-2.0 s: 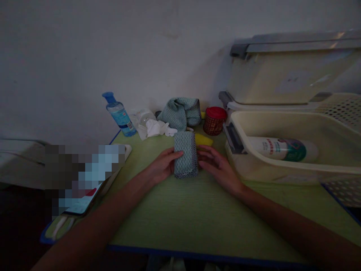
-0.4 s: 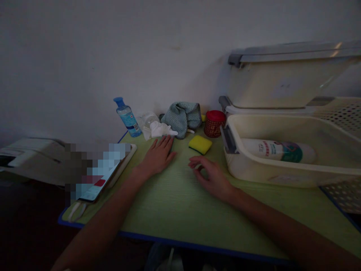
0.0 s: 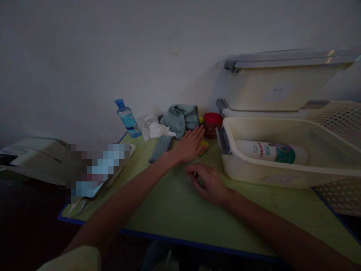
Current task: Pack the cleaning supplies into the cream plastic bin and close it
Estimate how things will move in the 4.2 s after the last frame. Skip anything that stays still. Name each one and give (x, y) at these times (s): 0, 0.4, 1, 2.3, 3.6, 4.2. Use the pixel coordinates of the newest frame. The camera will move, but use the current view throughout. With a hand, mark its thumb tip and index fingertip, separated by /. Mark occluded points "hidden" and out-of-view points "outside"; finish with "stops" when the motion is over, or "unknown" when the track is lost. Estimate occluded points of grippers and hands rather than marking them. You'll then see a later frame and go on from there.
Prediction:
yellow and green sponge: (203, 148) (201, 148) (197, 159) (189, 167) (192, 166) (194, 165)
left hand: (205, 147)/(203, 131) (203, 154)/(202, 142) (192, 169)/(199, 153) (186, 152)/(195, 162) (188, 164)/(194, 160) (190, 163)/(192, 158)
right hand: (192, 174)/(185, 173) (190, 178)/(183, 175) (190, 177)/(183, 176) (184, 183)/(187, 152) (191, 174)/(200, 155) (190, 177)/(195, 149)

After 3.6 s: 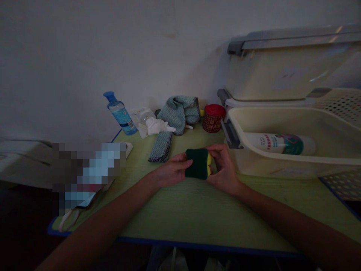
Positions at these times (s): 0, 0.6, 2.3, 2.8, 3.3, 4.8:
yellow and green sponge: (198, 163) (199, 163) (195, 157) (193, 159) (195, 155) (197, 143)
left hand: (193, 161)/(199, 157) (196, 161)/(197, 154) (194, 155)/(196, 150) (192, 150)/(190, 150) (197, 162)/(195, 145) (195, 160)/(188, 135)
right hand: (197, 172)/(206, 151) (197, 176)/(202, 145) (193, 170)/(201, 142) (196, 162)/(200, 146) (199, 162)/(203, 149) (201, 164)/(201, 158)

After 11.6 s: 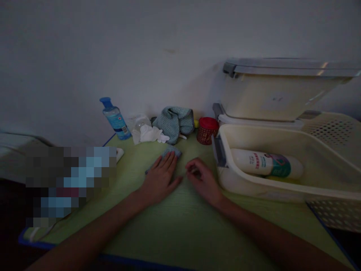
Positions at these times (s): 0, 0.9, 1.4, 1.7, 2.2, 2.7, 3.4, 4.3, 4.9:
folded blue-green mesh cleaning cloth: (168, 155) (181, 175) (183, 182) (181, 171) (182, 173) (182, 176) (185, 181) (184, 176) (185, 174)
left hand: (181, 176)/(178, 157) (180, 187)/(175, 170) (186, 191)/(182, 185) (186, 178)/(184, 169) (180, 172)/(182, 168) (179, 175)/(182, 167) (176, 171)/(182, 162) (185, 179)/(184, 173) (183, 179)/(186, 169)
right hand: (189, 174)/(185, 171) (189, 175)/(191, 158) (191, 166)/(195, 157) (184, 172)/(183, 166) (186, 172)/(184, 166) (187, 176)/(186, 165) (194, 175)/(191, 184) (199, 174)/(184, 181) (201, 173)/(186, 166)

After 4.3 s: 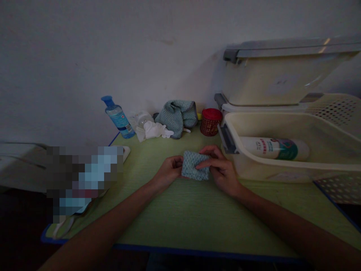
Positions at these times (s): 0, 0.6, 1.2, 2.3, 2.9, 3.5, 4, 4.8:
folded blue-green mesh cleaning cloth: (195, 166) (196, 164) (192, 159) (193, 163) (198, 173) (191, 162) (190, 165) (197, 154)
left hand: (196, 169)/(193, 164) (194, 169)/(195, 160) (192, 165)/(189, 155) (196, 168)/(192, 159) (201, 187)/(197, 170) (192, 165)/(187, 160) (183, 152)/(188, 164) (191, 164)/(184, 150)
right hand: (209, 163)/(196, 170) (210, 162)/(196, 156) (195, 164)/(193, 155) (197, 169)/(199, 159) (200, 165)/(197, 166) (191, 169)/(191, 163) (190, 174)/(193, 170) (197, 160)/(196, 159)

